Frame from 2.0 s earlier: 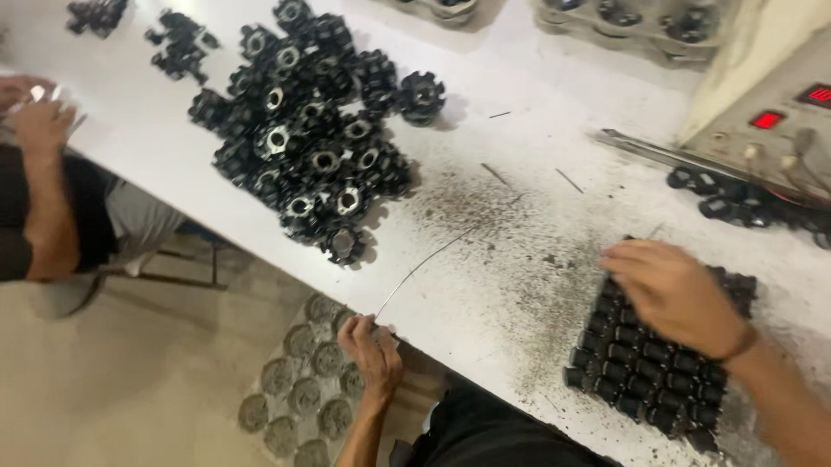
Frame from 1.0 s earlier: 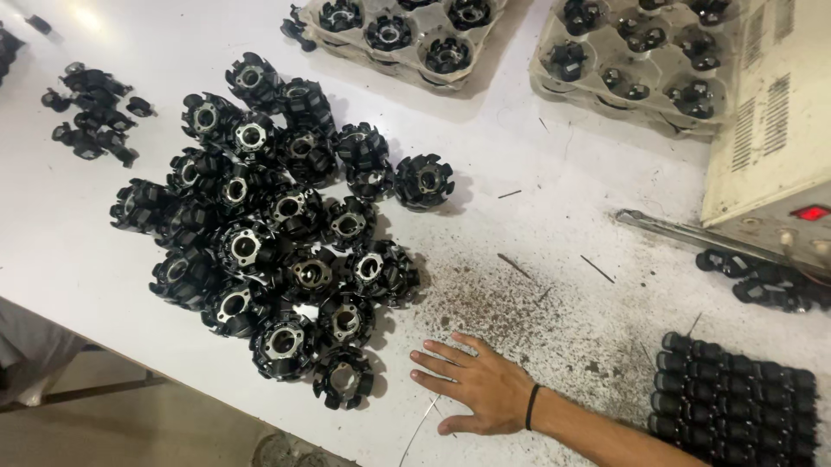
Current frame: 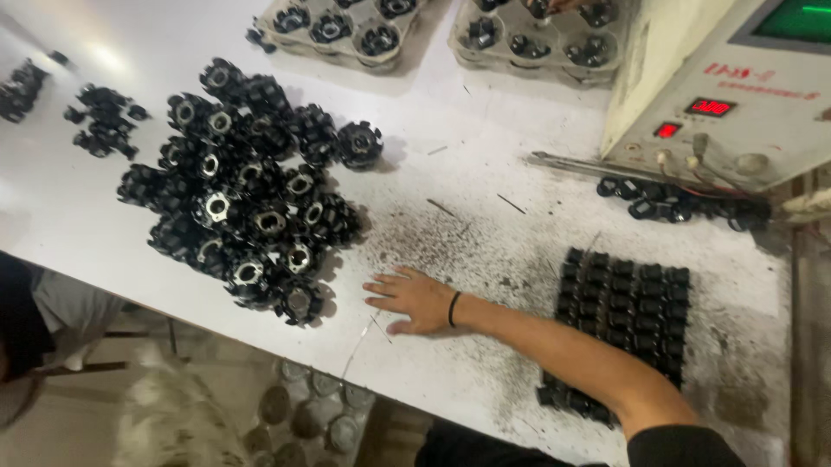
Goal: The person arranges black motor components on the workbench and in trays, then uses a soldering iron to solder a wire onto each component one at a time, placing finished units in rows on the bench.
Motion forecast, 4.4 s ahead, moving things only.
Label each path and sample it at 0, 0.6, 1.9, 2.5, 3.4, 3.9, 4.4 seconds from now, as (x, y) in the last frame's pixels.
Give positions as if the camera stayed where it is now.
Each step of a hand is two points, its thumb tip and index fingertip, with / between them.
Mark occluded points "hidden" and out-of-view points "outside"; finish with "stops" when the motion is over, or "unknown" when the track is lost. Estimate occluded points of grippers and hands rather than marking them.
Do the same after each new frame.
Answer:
clear plastic pocket tray: (179, 422) (380, 298) (428, 279) (430, 287) (432, 282) (433, 287) (428, 278)
bunch of small black bobbins: hidden (559, 269) (557, 184) stops
bunch of small black bobbins: hidden hidden (556, 326) (536, 247) (528, 234) stops
bunch of small black bobbins: hidden hidden hidden hidden hidden (589, 269) (498, 157)
left hand: (272, 386)/(262, 387) (546, 273)/(526, 260) (497, 196)/(486, 170) (494, 198)/(480, 171) (479, 205)/(479, 172) (476, 211)/(480, 174) (479, 208)/(479, 163)
right hand: (393, 333)/(371, 303) (559, 287)/(534, 266) (563, 340)/(528, 322) (543, 261)/(522, 247) (497, 326)/(486, 306) (591, 284)/(566, 273) (568, 215)/(537, 222)

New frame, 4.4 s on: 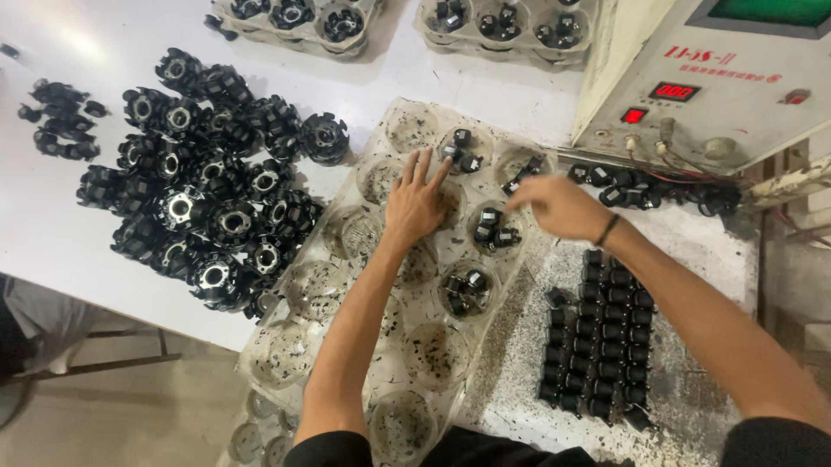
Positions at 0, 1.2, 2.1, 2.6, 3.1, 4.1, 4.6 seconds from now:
bunch of small black bobbins: hidden (461, 281) (424, 259) (416, 250) (411, 258) stops
bunch of small black bobbins: hidden (598, 270) (542, 217) (411, 129) stops
bunch of small black bobbins: hidden hidden hidden hidden (582, 325) (382, 177) (382, 177)
bunch of small black bobbins: hidden hidden hidden hidden (588, 383) (367, 222) (358, 215)
bunch of small black bobbins: hidden hidden hidden hidden hidden (617, 277) (510, 310)
left hand: (450, 201)/(448, 155) (481, 295)/(458, 260) (443, 271)/(430, 249) (439, 267)/(427, 242) (574, 421)/(588, 374) (395, 232)/(371, 220) (399, 225)/(367, 216)
right hand: (538, 207)/(507, 215) (613, 287)/(576, 281) (547, 236)/(526, 228) (454, 154)/(440, 153) (594, 332)/(568, 324) (638, 295)/(604, 291) (532, 308)/(499, 308)

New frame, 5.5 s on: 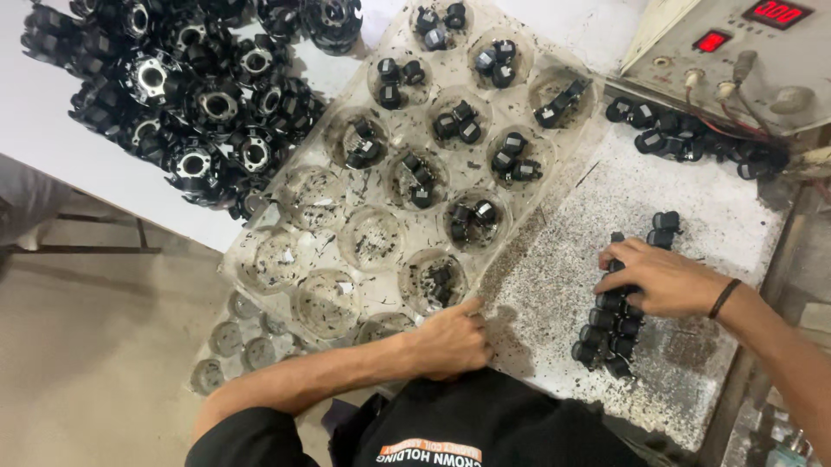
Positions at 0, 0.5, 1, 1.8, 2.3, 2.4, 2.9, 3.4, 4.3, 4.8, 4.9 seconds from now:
bunch of small black bobbins: (615, 266) (581, 248) (251, 255) stops
bunch of small black bobbins: hidden hidden hidden (621, 328) (318, 294) (317, 289) (322, 301) stops
bunch of small black bobbins: hidden hidden hidden (662, 236) (465, 291) (387, 341) hidden hidden (382, 344) stops
bunch of small black bobbins: hidden hidden hidden hidden hidden hidden hidden (641, 339) (312, 206) stops
bunch of small black bobbins: hidden hidden hidden hidden hidden hidden (638, 296) (667, 280) (411, 246) (371, 238) (371, 238)
left hand: (463, 354)/(462, 351) (399, 238)/(399, 227) (533, 381)/(559, 345) (603, 361)/(627, 323) (356, 296)/(338, 281) (355, 297)/(341, 274) (431, 310)/(429, 283) (626, 396)/(664, 374) (342, 195)/(326, 185) (314, 201)/(311, 178) (295, 215)/(286, 193)
right hand: (640, 302)/(597, 291) (584, 264)/(557, 245) (281, 258)/(266, 256) (674, 250)/(658, 230) (492, 311)/(465, 300) (418, 350)/(397, 344) (669, 319)/(612, 296) (672, 294)/(661, 271) (436, 257)/(407, 244) (481, 234)/(468, 222) (487, 239)/(475, 224)

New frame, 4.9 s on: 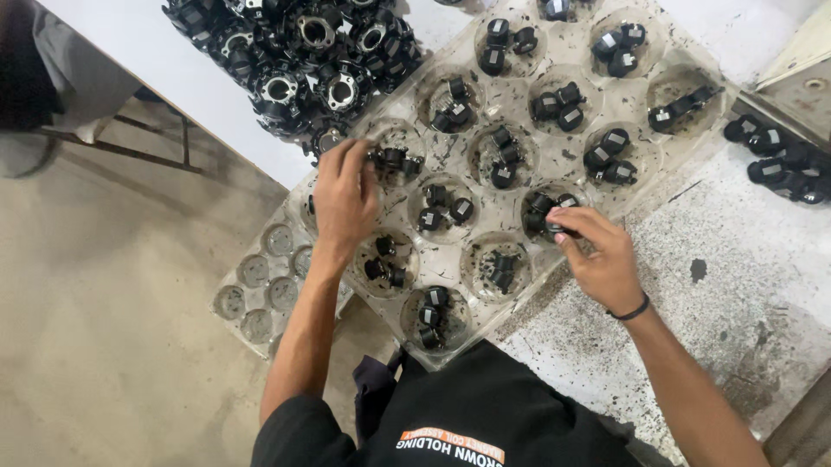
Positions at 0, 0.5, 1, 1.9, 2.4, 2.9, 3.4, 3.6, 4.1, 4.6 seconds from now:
clear plastic pocket tray: (501, 158) (501, 158) (502, 160) (500, 162) (499, 154) (509, 156) (525, 160) (526, 154) (525, 155) (521, 161)
bunch of small black bobbins: (395, 160) (395, 160) (395, 160) (395, 160) (395, 160) (395, 160) (395, 160) (391, 141) (411, 123) hidden
single small black bobbin: (558, 227) (555, 207) (581, 213) (491, 267) (505, 264) stops
left hand: (367, 166)/(365, 141) (335, 252)/(305, 240) (366, 268)/(330, 237) (357, 269)/(336, 243) (354, 258)/(359, 239) (355, 241)/(367, 224) (372, 241)/(373, 228) (370, 241)/(368, 227) (371, 244)/(369, 231) (374, 252)/(377, 235)
right hand: (558, 236)/(551, 217) (547, 206)/(534, 188) (595, 202)/(583, 191) (505, 290)/(488, 266) (663, 60)/(691, 36) (700, 55)/(736, 54) (557, 84)/(550, 74) (397, 163)/(385, 127) (404, 133)/(410, 112) (647, 35)/(638, 18)

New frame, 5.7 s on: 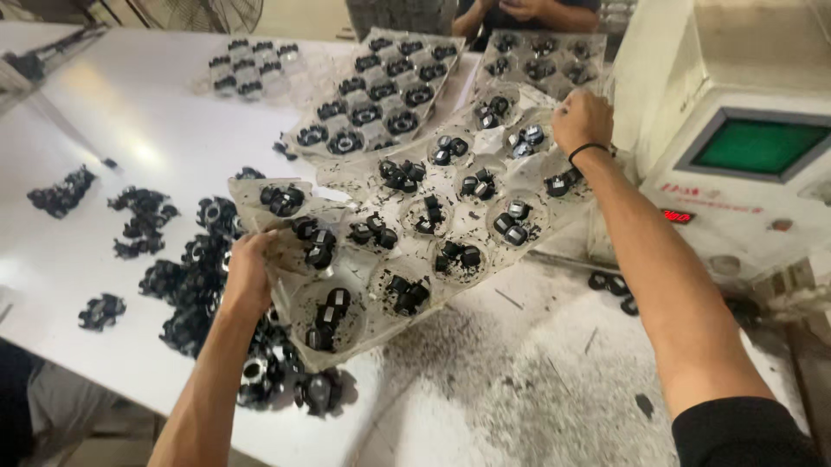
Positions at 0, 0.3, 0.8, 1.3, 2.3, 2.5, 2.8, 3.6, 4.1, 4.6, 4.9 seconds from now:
clear plastic pocket tray: (428, 218) (455, 144) (475, 143) (486, 133) (531, 109) stops
loose heap of black bobbins: (623, 288) (623, 288) (623, 288) (623, 288) (623, 288) (623, 288) (674, 308) (538, 317) (456, 266) (365, 199) (360, 201)
round black stator core: (318, 389) (318, 389) (318, 389) (318, 389) (318, 389) (318, 389) (318, 389) (318, 389) (362, 245) (368, 253) (415, 273)
round black stator core: hidden hidden hidden hidden hidden hidden hidden (318, 225) (316, 226) (327, 224) (381, 237)
stacked black stator cores: hidden hidden hidden hidden hidden hidden hidden hidden (337, 311) (337, 311) (390, 333)
left hand: (272, 232)/(287, 226) (339, 128)/(354, 127) (363, 139)/(376, 138) (392, 160)/(400, 151) (517, 225)/(511, 208) (539, 294)/(530, 268) (654, 335)/(634, 276) (531, 356)/(528, 274) (368, 231)/(343, 219) (376, 241)/(355, 228) (424, 257)/(407, 243)
right hand: (559, 102)/(564, 102) (587, 54)/(595, 61) (557, 138)/(585, 122) (565, 143)/(575, 137) (523, 222)/(524, 187) (618, 313)/(615, 296) (712, 307)/(743, 297) (529, 342)/(543, 295) (432, 285)/(441, 248) (352, 217)/(352, 195) (426, 297)/(416, 249)

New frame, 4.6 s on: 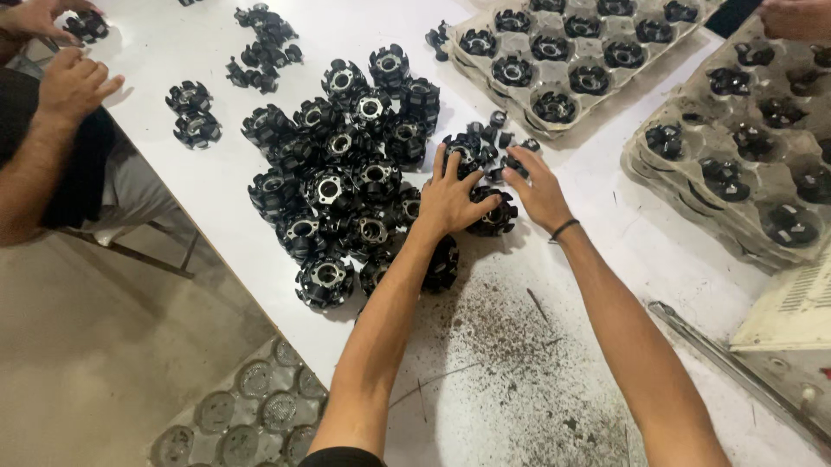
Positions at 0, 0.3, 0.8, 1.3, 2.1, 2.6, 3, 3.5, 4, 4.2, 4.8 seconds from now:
round black stator core: (490, 211) (533, 262) outside outside outside stops
round black stator core: (460, 156) (512, 202) (585, 310) outside outside outside outside outside stops
round black stator core: hidden hidden (621, 389) (621, 389) (621, 389) outside outside outside outside outside outside
round black stator core: hidden hidden hidden hidden hidden (593, 375) (593, 375) (597, 377) outside outside outside
round black stator core: hidden hidden (571, 331) (565, 323) (565, 323) (565, 323) (565, 323) (565, 323) (565, 323) (565, 323) (585, 320)
stacked black stator cores: (439, 262) (481, 313) (526, 386) stops
left hand: (499, 201)/(480, 172) (543, 247)/(528, 218) (598, 318)/(583, 295) outside outside outside/(673, 442) outside (575, 394)/(643, 378) outside outside (590, 335)/(573, 307)
right hand: (496, 165)/(503, 138) (523, 289)/(541, 234) outside outside outside outside outside outside outside outside outside

